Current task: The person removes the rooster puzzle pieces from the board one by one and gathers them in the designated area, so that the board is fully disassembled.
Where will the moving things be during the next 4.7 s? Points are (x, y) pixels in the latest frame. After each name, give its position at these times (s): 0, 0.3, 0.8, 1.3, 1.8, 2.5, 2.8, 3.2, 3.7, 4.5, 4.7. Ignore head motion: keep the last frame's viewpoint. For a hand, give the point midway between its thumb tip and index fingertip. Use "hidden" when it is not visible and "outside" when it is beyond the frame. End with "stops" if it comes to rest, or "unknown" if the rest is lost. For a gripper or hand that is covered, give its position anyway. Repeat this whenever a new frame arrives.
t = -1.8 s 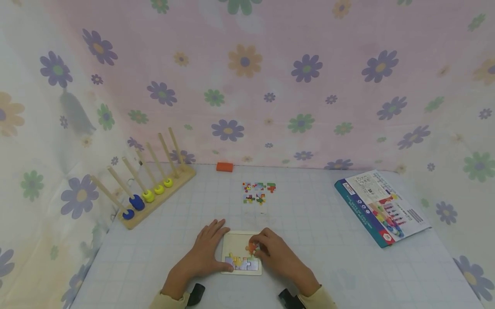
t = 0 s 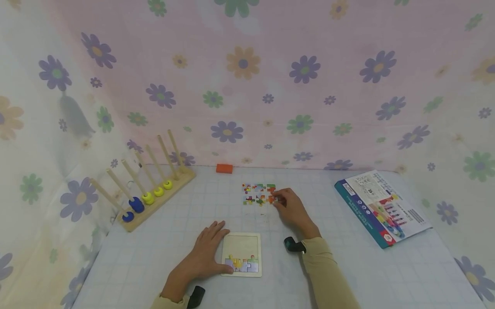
purple corner puzzle piece with yellow top: (230, 264) (230, 264) (230, 264) (230, 264) (230, 264) (229, 265) (229, 264) (230, 264) (229, 264) (230, 263) (237, 244)
right hand: (278, 200) (279, 201) (279, 201) (278, 205) (259, 234) (232, 267) (232, 266) (232, 267) (233, 267) (233, 265) (240, 246)

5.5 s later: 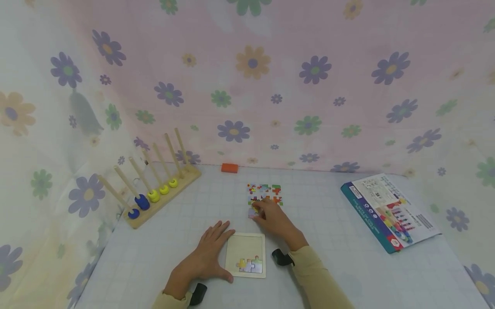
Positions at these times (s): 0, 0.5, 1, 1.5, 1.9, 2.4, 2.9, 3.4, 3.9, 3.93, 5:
right hand: (257, 213) (256, 212) (257, 213) (257, 226) (252, 255) (248, 272) stops

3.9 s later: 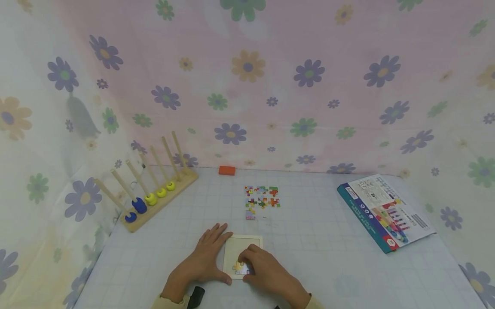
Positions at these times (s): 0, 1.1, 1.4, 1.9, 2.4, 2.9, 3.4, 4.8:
yellow and purple edge puzzle piece: (241, 268) (241, 268) (241, 269) (253, 241) (263, 218) stops
right hand: (245, 274) (245, 274) (245, 273) (257, 243) (268, 221) (270, 216) (270, 216) (254, 270)

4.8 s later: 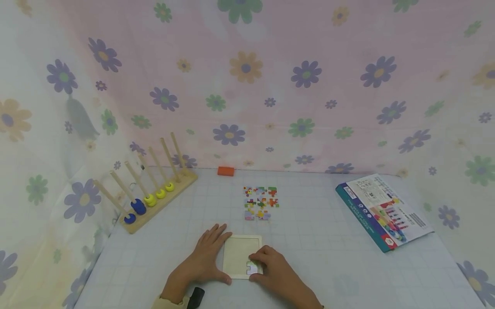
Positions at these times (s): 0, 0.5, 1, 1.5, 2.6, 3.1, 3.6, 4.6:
purple and green corner puzzle piece: (252, 268) (253, 267) (253, 267) (253, 267) (253, 261) (275, 222) (276, 215) (276, 215)
right hand: (253, 270) (253, 271) (254, 271) (254, 271) (257, 262) (279, 223) (280, 216) (280, 215)

